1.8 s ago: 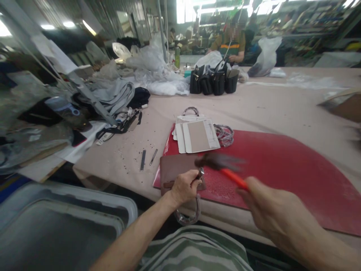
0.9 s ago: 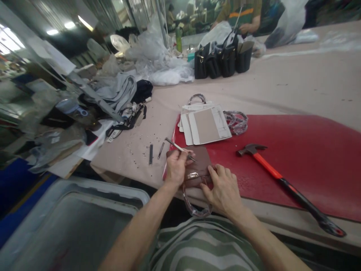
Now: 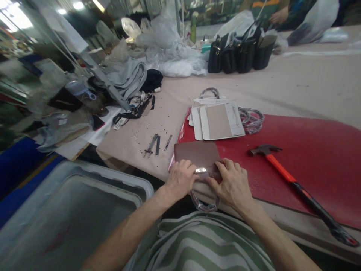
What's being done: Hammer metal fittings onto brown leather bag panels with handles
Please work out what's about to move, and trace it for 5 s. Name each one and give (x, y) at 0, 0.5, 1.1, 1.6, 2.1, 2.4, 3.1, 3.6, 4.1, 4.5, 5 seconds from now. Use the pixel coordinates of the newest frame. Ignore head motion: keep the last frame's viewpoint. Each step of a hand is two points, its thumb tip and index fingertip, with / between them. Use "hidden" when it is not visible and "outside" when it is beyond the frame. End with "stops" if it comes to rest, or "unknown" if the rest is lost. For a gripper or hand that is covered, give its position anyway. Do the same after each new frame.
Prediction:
flat dark metal chisel punch: (158, 145) (158, 145) (158, 145) (158, 145) (158, 145) (158, 145) (158, 145) (158, 145) (158, 145) (162, 143) (177, 148)
brown leather bag panel with handle: (197, 161) (197, 161) (198, 162) (197, 162) (197, 161) (198, 162) (207, 159) stops
left hand: (195, 173)/(194, 173) (184, 175)/(191, 175) (178, 179)/(184, 186) (181, 179)/(187, 185) (182, 178)/(187, 184) (181, 178)/(187, 184) (187, 178)/(196, 172) (164, 147)/(167, 145) (160, 147)/(157, 146) (164, 145)/(161, 147) (180, 154)/(178, 148)
right hand: (210, 175)/(216, 165) (215, 173)/(211, 172) (211, 176)/(212, 176) (210, 176)/(207, 174) (210, 178)/(210, 180) (219, 181)/(215, 186) (216, 179)/(218, 173) (215, 176)/(215, 167) stops

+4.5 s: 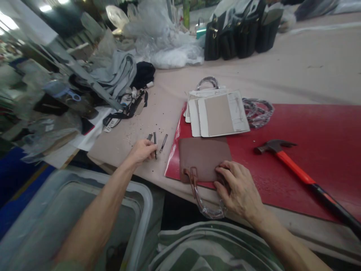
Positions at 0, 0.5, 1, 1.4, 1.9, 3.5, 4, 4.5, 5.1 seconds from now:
claw hammer with orange and black handle: (309, 181) (309, 181) (309, 181) (309, 181) (309, 181) (285, 195) hidden hidden (240, 167)
flat dark metal chisel punch: (155, 145) (171, 152) (194, 159) (198, 162) (203, 166) (200, 170) (199, 170) (199, 175) (203, 171)
left hand: (159, 146)/(156, 149) (176, 157)/(174, 150) (195, 165)/(195, 162) (197, 167)/(200, 164) (200, 168)/(204, 167) (204, 170)/(207, 167) (204, 170)/(207, 168) (204, 170)/(207, 168) (201, 170)/(204, 169)
right hand: (217, 180)/(216, 172) (217, 181)/(216, 172) (218, 180)/(216, 172) (218, 181)/(216, 172) (218, 181)/(216, 172) (267, 195)/(280, 211) unknown

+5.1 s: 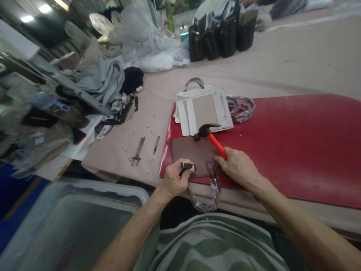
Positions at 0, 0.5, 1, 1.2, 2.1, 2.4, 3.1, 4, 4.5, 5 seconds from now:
claw hammer with orange and black handle: (229, 160) (229, 160) (228, 160) (228, 160) (285, 180) (273, 183) hidden (269, 169) stops
flat dark metal chisel punch: (188, 166) (182, 161) (190, 162) (192, 163) (199, 161) (199, 162) (200, 160) (147, 142) (147, 147) (148, 152)
thin round metal punch: (156, 145) (156, 145) (156, 145) (156, 145) (156, 145) (156, 145) (156, 145) (156, 145) (159, 141) (185, 156)
left hand: (191, 167)/(193, 165) (188, 163)/(191, 162) (194, 163)/(197, 162) (195, 164)/(198, 162) (199, 165)/(202, 164) (199, 165)/(203, 162) (201, 165)/(203, 163) (148, 147)/(148, 148) (161, 144)/(158, 147) (188, 152)/(185, 153)
right hand: (216, 156)/(222, 158) (216, 156)/(223, 158) (217, 156)/(223, 158) (217, 157)/(223, 158) (273, 183)/(287, 195) (271, 189)/(281, 199) unknown

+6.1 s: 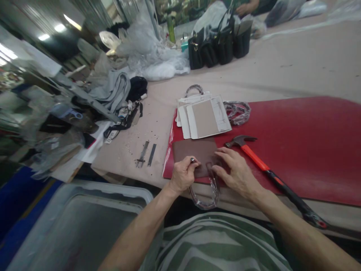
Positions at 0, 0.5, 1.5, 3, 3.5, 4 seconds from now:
claw hammer with orange and black handle: (267, 170) (268, 168) (272, 162) hidden hidden (272, 162)
thin round metal punch: (195, 161) (197, 162) (197, 162) (161, 149) stops
brown leather bag panel with handle: (196, 158) (196, 158) (196, 158) (185, 170) hidden hidden
left hand: (196, 162)/(199, 164) (198, 164)/(201, 166) (199, 164)/(201, 167) (176, 180)/(173, 181) unknown

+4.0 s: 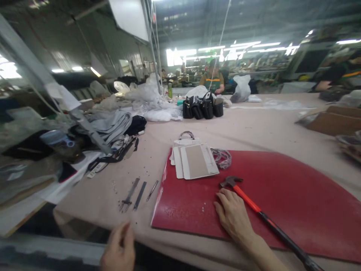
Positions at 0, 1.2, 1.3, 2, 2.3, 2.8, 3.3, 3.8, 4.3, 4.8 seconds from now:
two-pronged metal punch with white wrap: (130, 195) (130, 195) (130, 195) (130, 195) (130, 195) (130, 195) (130, 195) (129, 191) (151, 194) (161, 202)
brown leather bag panel with handle: (199, 161) (190, 207) (193, 216) (185, 214) (197, 195) (194, 195) stops
left hand: (149, 211)/(150, 205) (172, 192)/(172, 190) (173, 197)/(173, 195) (207, 192)/(209, 192) (179, 189)/(183, 188) (176, 219)/(178, 205) (148, 195)/(149, 190) (131, 197)/(128, 197) (158, 196)/(158, 194) (170, 207)/(170, 201)
right hand: (218, 200)/(216, 196) (222, 197)/(219, 193) (223, 196)/(220, 192) (196, 227)/(197, 229) (206, 214)/(210, 217) (210, 204)/(215, 195) (196, 213)/(193, 196) (195, 218)/(192, 196) stops

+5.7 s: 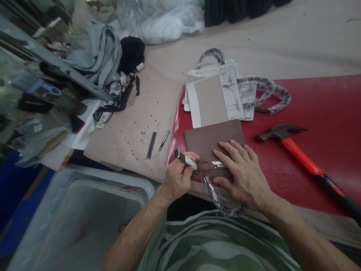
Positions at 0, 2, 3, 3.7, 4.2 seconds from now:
claw hammer with orange and black handle: (317, 172) (349, 200) (335, 187) stops
two-pronged metal punch with white wrap: (187, 160) (195, 165) (205, 151) (216, 153) (218, 159)
left hand: (193, 164)/(195, 162) (198, 168)/(202, 165) (215, 156)/(216, 153) (223, 159)/(228, 155) (226, 164)/(229, 160)
right hand: (214, 174)/(214, 151) (314, 211)/(332, 213) (238, 176)/(238, 169) (241, 175)/(234, 170) (246, 181)/(236, 177)

